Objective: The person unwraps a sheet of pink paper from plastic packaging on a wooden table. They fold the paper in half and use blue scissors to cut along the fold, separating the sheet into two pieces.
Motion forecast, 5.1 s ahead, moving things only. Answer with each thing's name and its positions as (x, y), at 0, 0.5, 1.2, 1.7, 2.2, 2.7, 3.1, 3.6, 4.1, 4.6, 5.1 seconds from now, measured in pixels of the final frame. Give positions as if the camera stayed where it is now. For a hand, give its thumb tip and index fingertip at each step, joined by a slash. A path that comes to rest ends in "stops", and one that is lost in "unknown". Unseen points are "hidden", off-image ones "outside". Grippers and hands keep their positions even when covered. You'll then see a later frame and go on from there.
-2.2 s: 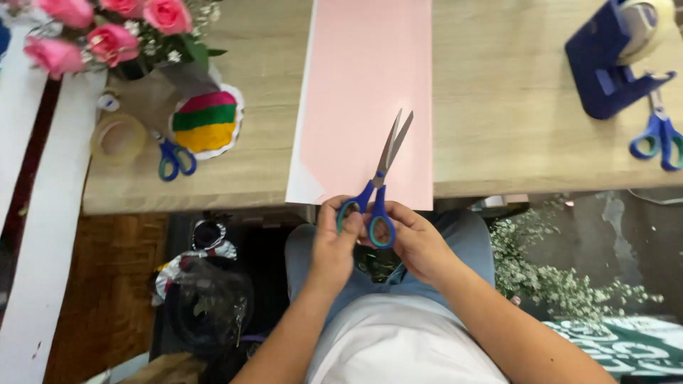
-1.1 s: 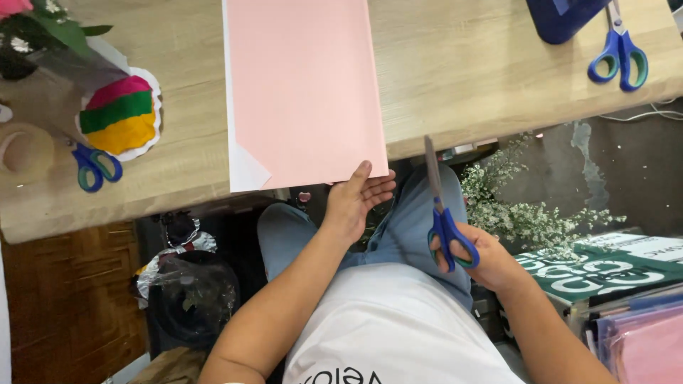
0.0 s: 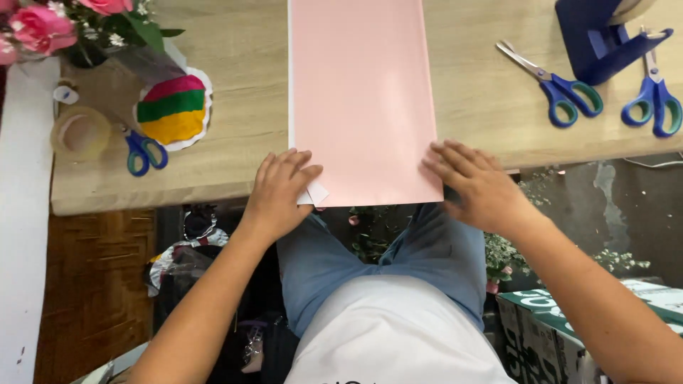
pink paper sheet: (363, 96) (371, 99) (374, 104) (373, 103) (370, 100) (372, 96) (371, 97) (370, 100) (368, 85) (367, 80) (367, 71)
left hand: (307, 202)/(321, 168) (322, 201)/(335, 174) (322, 202)/(338, 180) (325, 206)/(340, 179) (329, 201)/(335, 178) (328, 193)/(338, 179) (331, 191)/(327, 181) (301, 191)/(320, 178) (306, 185)/(321, 171) (310, 185)/(321, 170) (305, 174)/(313, 165)
right hand: (442, 202)/(425, 161) (443, 180)/(434, 158) (446, 177)/(436, 158) (443, 176)/(436, 158) (444, 177)/(436, 160) (448, 168)/(437, 156) (451, 166)/(441, 160) (449, 167)/(439, 157) (445, 179)/(440, 151) (446, 178)/(438, 143) (451, 157)/(443, 146)

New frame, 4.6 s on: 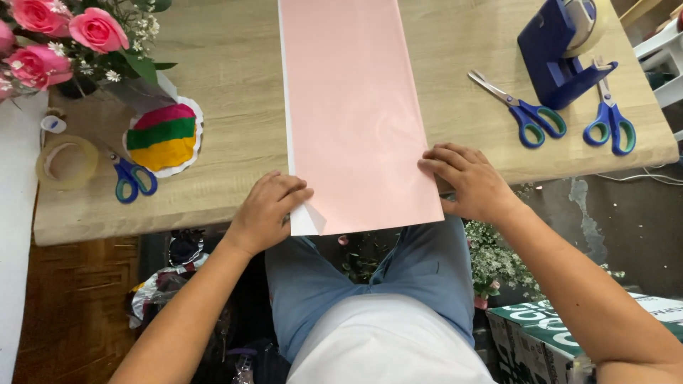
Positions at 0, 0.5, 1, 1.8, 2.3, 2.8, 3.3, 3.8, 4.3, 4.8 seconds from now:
pink paper sheet: (352, 109) (352, 100) (351, 79) (350, 71) (349, 72) (345, 71) stops
left hand: (300, 208)/(311, 193) (295, 197)/(303, 189) (297, 145)/(290, 143) (300, 132)/(290, 128) (301, 132)/(282, 118) (300, 128)/(280, 115) (299, 127)/(279, 116) (298, 127)/(279, 118) (306, 120)/(315, 117) (343, 130)/(326, 114)
right hand: (431, 197)/(421, 165) (434, 178)/(426, 167) (426, 139)/(431, 142) (424, 127)/(432, 134) (433, 136)/(438, 121) (426, 124)/(439, 118) (427, 128)/(436, 124) stops

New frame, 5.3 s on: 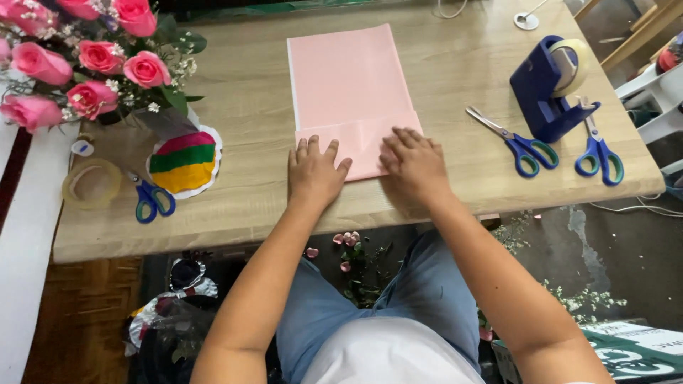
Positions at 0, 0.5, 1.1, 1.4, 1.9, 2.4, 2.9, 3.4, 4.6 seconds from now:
left hand: (351, 159)/(336, 143) (349, 159)/(334, 143) (350, 158)/(333, 142) (350, 158)/(332, 141) (357, 154)/(343, 142) (356, 155)/(342, 141) (359, 154)/(349, 141) stops
right hand: (383, 156)/(383, 139) (381, 154)/(385, 141) (388, 143)/(395, 131) (389, 141)/(395, 129) (387, 142)/(394, 130) (390, 143)/(398, 128) (373, 155)/(381, 140) (381, 150)/(393, 135) (369, 161)/(380, 145)

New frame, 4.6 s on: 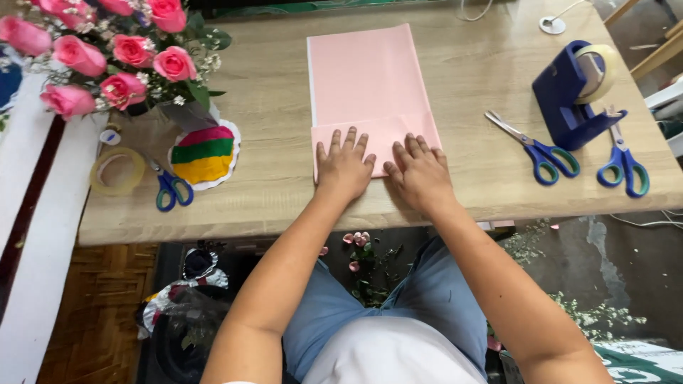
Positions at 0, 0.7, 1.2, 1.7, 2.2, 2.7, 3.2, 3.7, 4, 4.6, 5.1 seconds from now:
left hand: (374, 156)/(366, 137) (373, 156)/(366, 137) (377, 170)/(365, 137) (382, 175)/(365, 137) (380, 176)/(365, 137) (380, 177)/(365, 138) (381, 176)/(365, 137) (380, 176)/(365, 137) (380, 176)/(366, 137) (375, 176)/(363, 137) (308, 185)/(299, 141)
right hand: (385, 161)/(396, 145) (378, 175)/(386, 153) (376, 195)/(381, 174) (382, 198)/(387, 177) (426, 195)/(434, 171) (442, 166)/(448, 168) (435, 173)/(440, 154) (407, 205)/(426, 176) (424, 199)/(445, 173) (382, 191)/(383, 173) (382, 191)/(383, 173)

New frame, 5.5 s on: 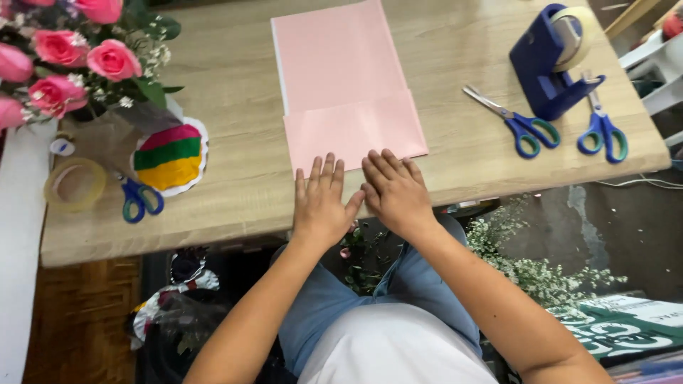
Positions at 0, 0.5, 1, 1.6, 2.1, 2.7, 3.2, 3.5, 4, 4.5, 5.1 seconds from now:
large blue-handled scissors: (515, 122) (515, 122) (515, 122) (515, 122) (515, 122) (512, 120) (500, 147) (467, 226) (464, 234) (459, 227) (449, 214)
pink paper sheet: (345, 87) (342, 88) (340, 97) (394, 57) (370, 134) (334, 149) (328, 130) (331, 128) stops
left hand: (364, 194)/(341, 163) (364, 197)/(339, 166) (373, 202)/(346, 174) (405, 192)/(416, 167) (382, 219)/(393, 204) (413, 200)/(420, 199) (406, 151)/(418, 155) (405, 150)/(418, 154) (406, 150)/(420, 153) (414, 154)/(419, 158) (425, 158)/(431, 170)
right hand: (363, 186)/(363, 161) (424, 162)/(433, 143) (413, 142)/(426, 134) (395, 151)/(403, 135) (424, 206)/(428, 179) (503, 125)/(505, 109) (501, 165)/(508, 167) (489, 253)/(454, 247) (486, 259)/(454, 262) (482, 251)/(448, 251) (460, 238)/(432, 238)

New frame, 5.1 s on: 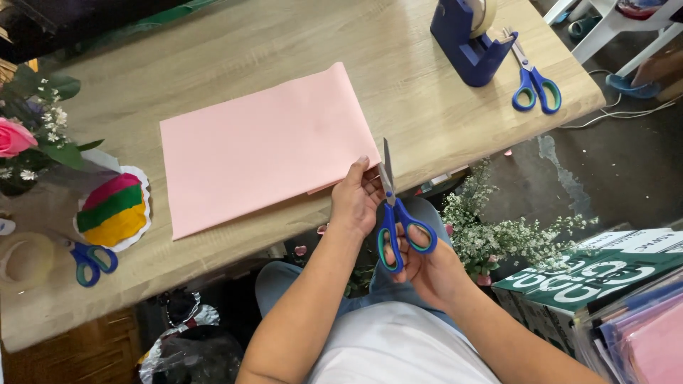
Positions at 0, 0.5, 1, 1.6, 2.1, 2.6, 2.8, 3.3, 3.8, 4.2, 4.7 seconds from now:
large blue-handled scissors: (394, 209) (389, 205) (387, 191) (386, 180) (389, 158) (384, 141) (381, 136) (411, 90) (339, 132) (336, 135) (337, 138)
pink paper sheet: (267, 148) (273, 145) (277, 150) (277, 154) (287, 160) (281, 171) (277, 173) (288, 148) (255, 124) (220, 123) (220, 123)
small pink paper piece: hidden hidden hidden hidden hidden hidden hidden hidden (307, 197) (255, 208) (247, 173)
left hand: (366, 155)/(376, 166) (368, 160)/(376, 167) (368, 166)/(372, 176) (351, 170)/(361, 178) (362, 188)/(371, 197) (357, 209)/(361, 216) (355, 214)/(358, 219) (340, 202)/(335, 207) (278, 173)/(259, 169) (218, 188)/(206, 187) (321, 217)/(304, 174)
right hand: (413, 229)/(388, 235) (400, 229)/(387, 239) (394, 210)/(384, 222) (387, 193)/(382, 210) (391, 172)/(387, 190) (388, 157)/(388, 172) (385, 153)/(385, 167) (407, 122)/(410, 124) (360, 146)/(362, 130) (355, 146)/(359, 132) (299, 192)/(303, 167)

